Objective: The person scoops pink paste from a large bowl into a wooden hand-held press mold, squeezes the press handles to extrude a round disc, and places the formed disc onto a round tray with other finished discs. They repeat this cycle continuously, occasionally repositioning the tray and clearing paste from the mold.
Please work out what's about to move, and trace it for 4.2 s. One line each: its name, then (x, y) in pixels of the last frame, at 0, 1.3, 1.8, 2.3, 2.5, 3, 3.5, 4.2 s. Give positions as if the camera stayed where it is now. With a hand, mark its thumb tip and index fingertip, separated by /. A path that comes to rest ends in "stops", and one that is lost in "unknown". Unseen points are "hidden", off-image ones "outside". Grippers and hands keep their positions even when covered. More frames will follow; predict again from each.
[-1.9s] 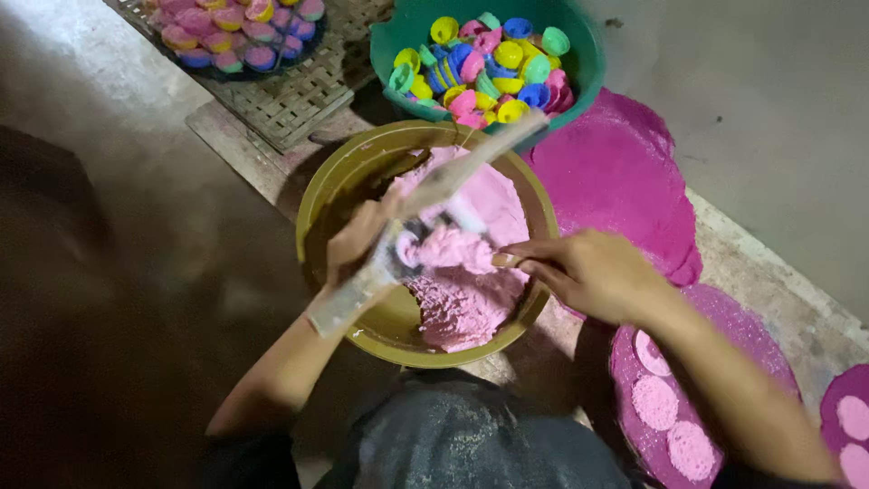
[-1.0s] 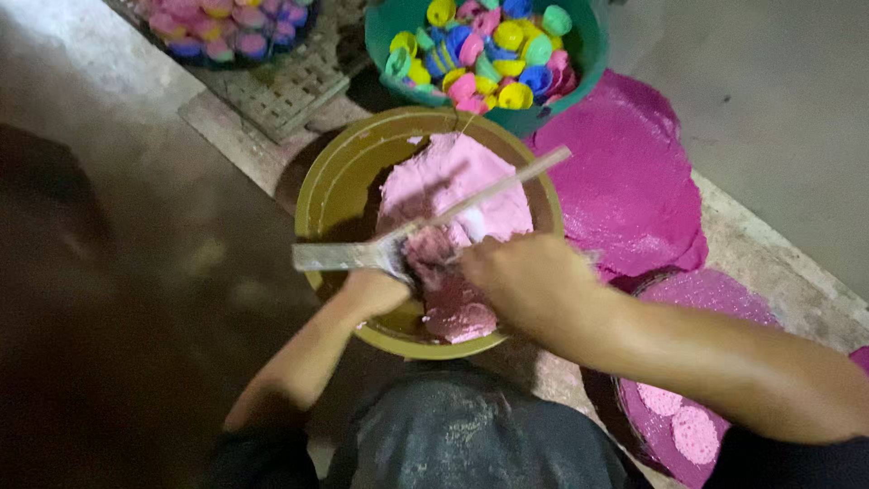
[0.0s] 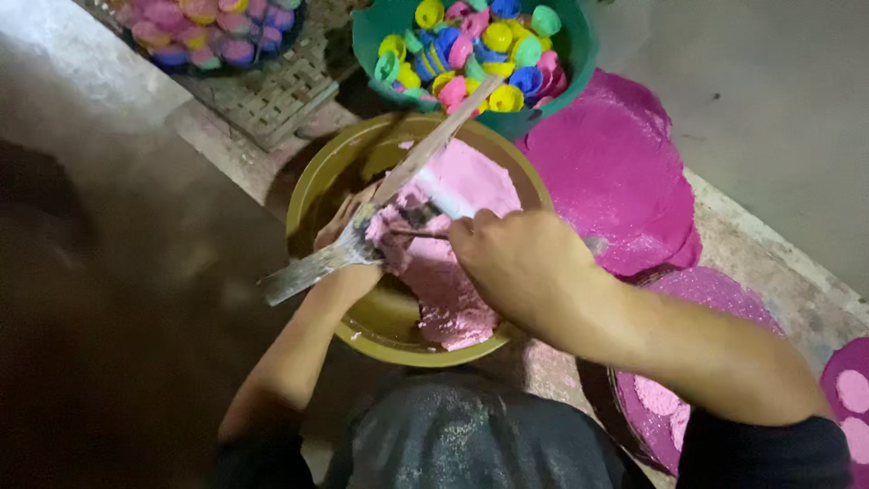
wooden press mold with brass barrel: (369, 234) (340, 186) (336, 223) (365, 194) (378, 207) (487, 280) (651, 486) (845, 470)
small flat spatula: (424, 234) hidden (477, 182) (442, 207) (446, 225) (459, 274) (473, 327) (473, 327)
left hand: (401, 240)/(387, 185) (354, 205)/(348, 178) (358, 265)/(373, 230) (404, 227)/(404, 211) (407, 240)/(406, 229) (468, 329)/(483, 313) outside/(630, 468) (799, 346)/outside
right hand: (485, 261)/(478, 243) (470, 273)/(444, 235) (502, 198)/(482, 172) (455, 231)/(447, 200) (444, 224)/(434, 205) (602, 276)/(551, 186) outside outside

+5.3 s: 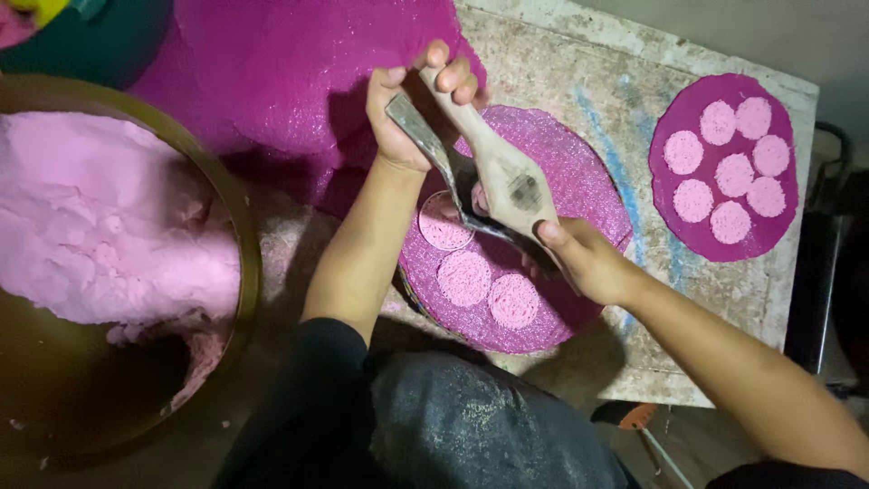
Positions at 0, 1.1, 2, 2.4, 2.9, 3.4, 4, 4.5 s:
wooden press mold with brass barrel: (500, 187) (623, 269) (655, 282) (654, 280) (658, 304) (644, 292) (491, 300) (467, 232)
white plastic ring: (445, 220) (446, 221) (437, 213) (455, 187) (472, 174) (440, 221) (440, 260) (440, 260)
round tray with purple mesh liner: (516, 228) (516, 228) (516, 228) (516, 228) (508, 238) (505, 245) stops
left hand: (397, 72)/(432, 68) (424, 247)/(440, 218) (435, 251)/(452, 177) (458, 231)/(466, 142) (404, 184)/(407, 153) (418, 267)/(431, 242) (379, 193)/(454, 161) (342, 147)/(367, 145)
right hand: (550, 223)/(526, 257) (641, 352)/(574, 292) (667, 366)/(600, 301) (666, 366)/(600, 301) (664, 396)/(606, 321) (656, 392)/(576, 303) (560, 312)/(511, 319) (518, 263)/(524, 297)

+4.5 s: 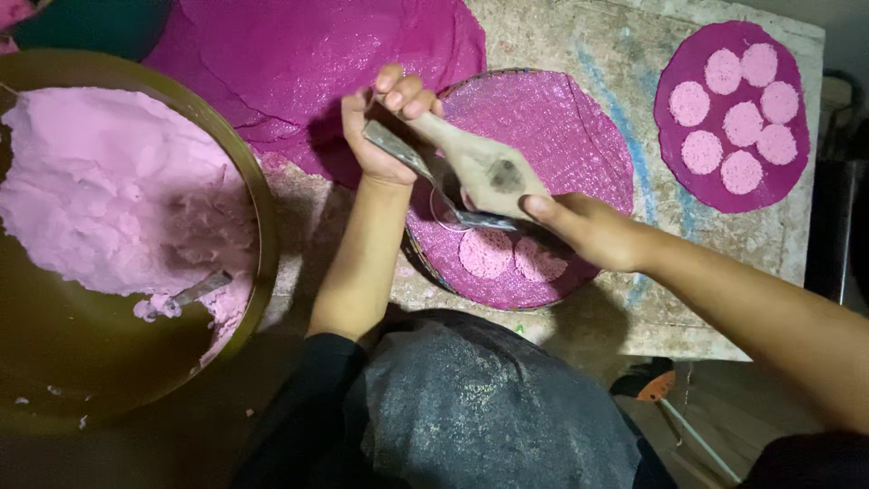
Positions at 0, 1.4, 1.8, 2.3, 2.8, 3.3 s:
wooden press mold with brass barrel: (482, 174) (482, 165) (473, 169) (635, 201) (671, 231) (651, 223)
white plastic ring: (455, 206) (455, 206) (455, 206) (456, 205) (468, 126) (449, 183)
left hand: (355, 93)/(380, 90) (375, 68)/(395, 78) (381, 69)/(415, 76) (455, 239)/(462, 155) (450, 124)/(441, 64) (428, 218)/(435, 204)
right hand: (534, 200)/(541, 242) (521, 187)/(532, 216) (514, 211)/(510, 210) (650, 274)/(597, 241) (689, 298)/(641, 251) (673, 283)/(616, 254)

